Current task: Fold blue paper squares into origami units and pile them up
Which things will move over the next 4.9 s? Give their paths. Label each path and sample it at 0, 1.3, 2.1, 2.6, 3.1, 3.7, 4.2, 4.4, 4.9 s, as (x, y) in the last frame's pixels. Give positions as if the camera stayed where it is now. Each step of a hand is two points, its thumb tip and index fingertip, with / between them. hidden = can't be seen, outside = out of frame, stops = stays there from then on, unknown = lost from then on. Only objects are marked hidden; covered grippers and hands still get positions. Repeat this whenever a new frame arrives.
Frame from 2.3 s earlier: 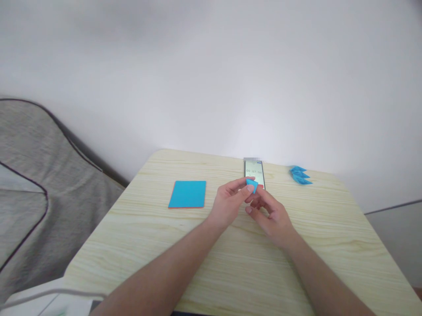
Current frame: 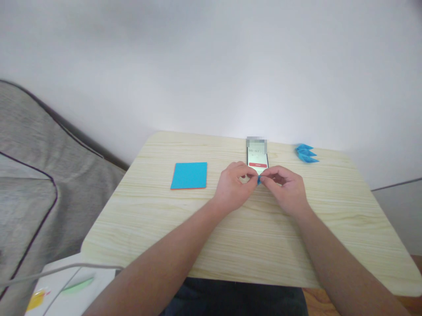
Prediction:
left hand: (255, 177)/(259, 179) (262, 175)/(261, 176) (257, 175)/(258, 178) (257, 179)/(257, 178) (253, 178)/(255, 179) (254, 182)/(253, 186) (255, 179)/(250, 187) (255, 180)/(251, 188) (255, 179)/(252, 184)
right hand: (262, 179)/(263, 178) (260, 181)/(258, 180) (261, 177)/(261, 178) (259, 176)/(262, 182) (260, 177)/(262, 182) (262, 181)/(265, 188) stops

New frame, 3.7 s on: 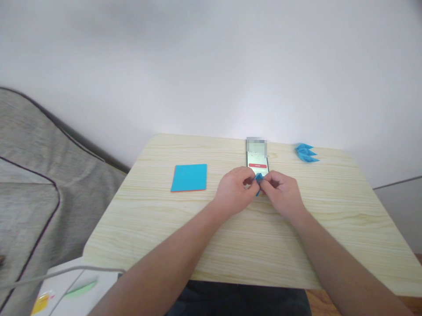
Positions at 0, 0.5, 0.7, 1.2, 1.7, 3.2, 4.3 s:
folded blue origami unit: (259, 181) (258, 180) (259, 179) (258, 179) (264, 173) (259, 177) (259, 177)
left hand: (254, 183)/(252, 187) (254, 180)/(250, 188) (254, 181)/(251, 189) (254, 179)/(252, 185) (262, 185)/(264, 171) (257, 181)/(254, 179) (256, 179)/(250, 173)
right hand: (261, 182)/(264, 189) (260, 180)/(265, 188) (262, 181)/(264, 189) (261, 180)/(265, 188) (266, 175)/(268, 187) (262, 180)/(266, 179) (261, 180)/(264, 172)

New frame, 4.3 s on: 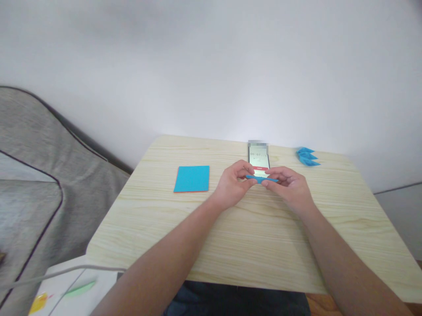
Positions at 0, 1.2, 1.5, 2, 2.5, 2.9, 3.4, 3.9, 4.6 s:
left hand: (259, 181)/(253, 175) (262, 177)/(260, 172) (259, 173)/(259, 169) (260, 172)/(259, 168) (259, 172)/(259, 168) (258, 172)/(257, 171) (257, 171)/(255, 169) (263, 181)/(258, 185) (260, 179)/(256, 184)
right hand: (263, 183)/(266, 175) (265, 178)/(265, 183) stops

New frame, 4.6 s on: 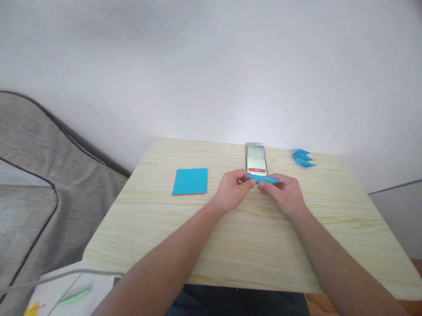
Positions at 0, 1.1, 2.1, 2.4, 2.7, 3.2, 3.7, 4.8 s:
folded blue origami unit: (262, 179) (258, 179) (259, 198) (261, 198) (263, 198) (263, 197) (267, 195) (321, 157)
left hand: (257, 181)/(253, 186) (251, 183)/(253, 173) (257, 200)/(263, 198) (256, 201)/(262, 199) (255, 201)/(262, 198) (255, 199)/(261, 199) (254, 198)/(259, 200) (257, 196)/(264, 190)
right hand: (260, 184)/(260, 183) (266, 183)/(266, 179) (269, 196)/(267, 197) (271, 199)/(267, 198) (269, 198)/(264, 197) (267, 199)/(263, 198) (269, 197)/(267, 198) (322, 160)/(320, 159)

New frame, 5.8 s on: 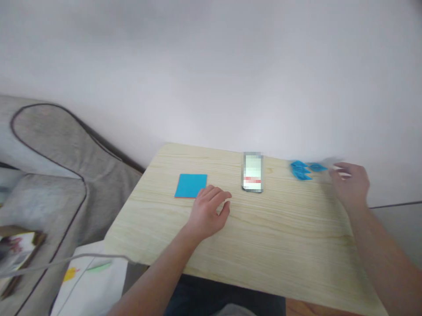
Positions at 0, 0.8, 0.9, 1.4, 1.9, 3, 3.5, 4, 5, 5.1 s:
left hand: (226, 203)/(231, 199) (193, 199)/(194, 193) (193, 200)/(193, 192) (195, 201)/(194, 193) (181, 207)/(185, 201) (198, 203)/(199, 192) (196, 200)/(197, 194) stops
right hand: (331, 170)/(334, 164) (211, 203)/(207, 196) (211, 203)/(207, 196) (208, 203)/(207, 194) (208, 202)/(208, 194) (209, 201)/(207, 193) (207, 198)/(206, 196) stops

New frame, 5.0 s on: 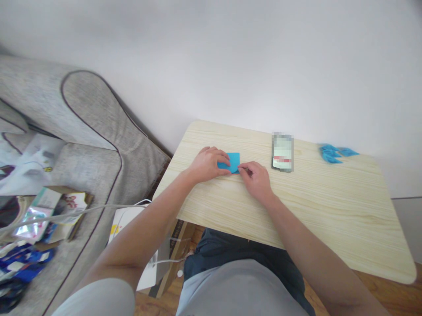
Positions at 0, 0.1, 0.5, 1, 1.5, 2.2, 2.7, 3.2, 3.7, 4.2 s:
blue paper square: (228, 162) (228, 162) (227, 163) (261, 174) (274, 198) (274, 203) stops
left hand: (231, 172)/(230, 167) (231, 171)/(230, 166) (230, 171)/(231, 172) (247, 185)/(253, 184) (259, 204)/(263, 199) (266, 209)/(271, 211) (261, 212)/(264, 208) (258, 209)/(262, 207) (259, 213)/(270, 206) (259, 215)/(268, 206)
right hand: (241, 169)/(238, 169) (241, 169)/(238, 169) (243, 170)/(238, 169) (270, 183)/(283, 163) (284, 215)/(281, 211) (286, 218)/(283, 211) (282, 206)/(281, 202) (276, 199)/(277, 198) stops

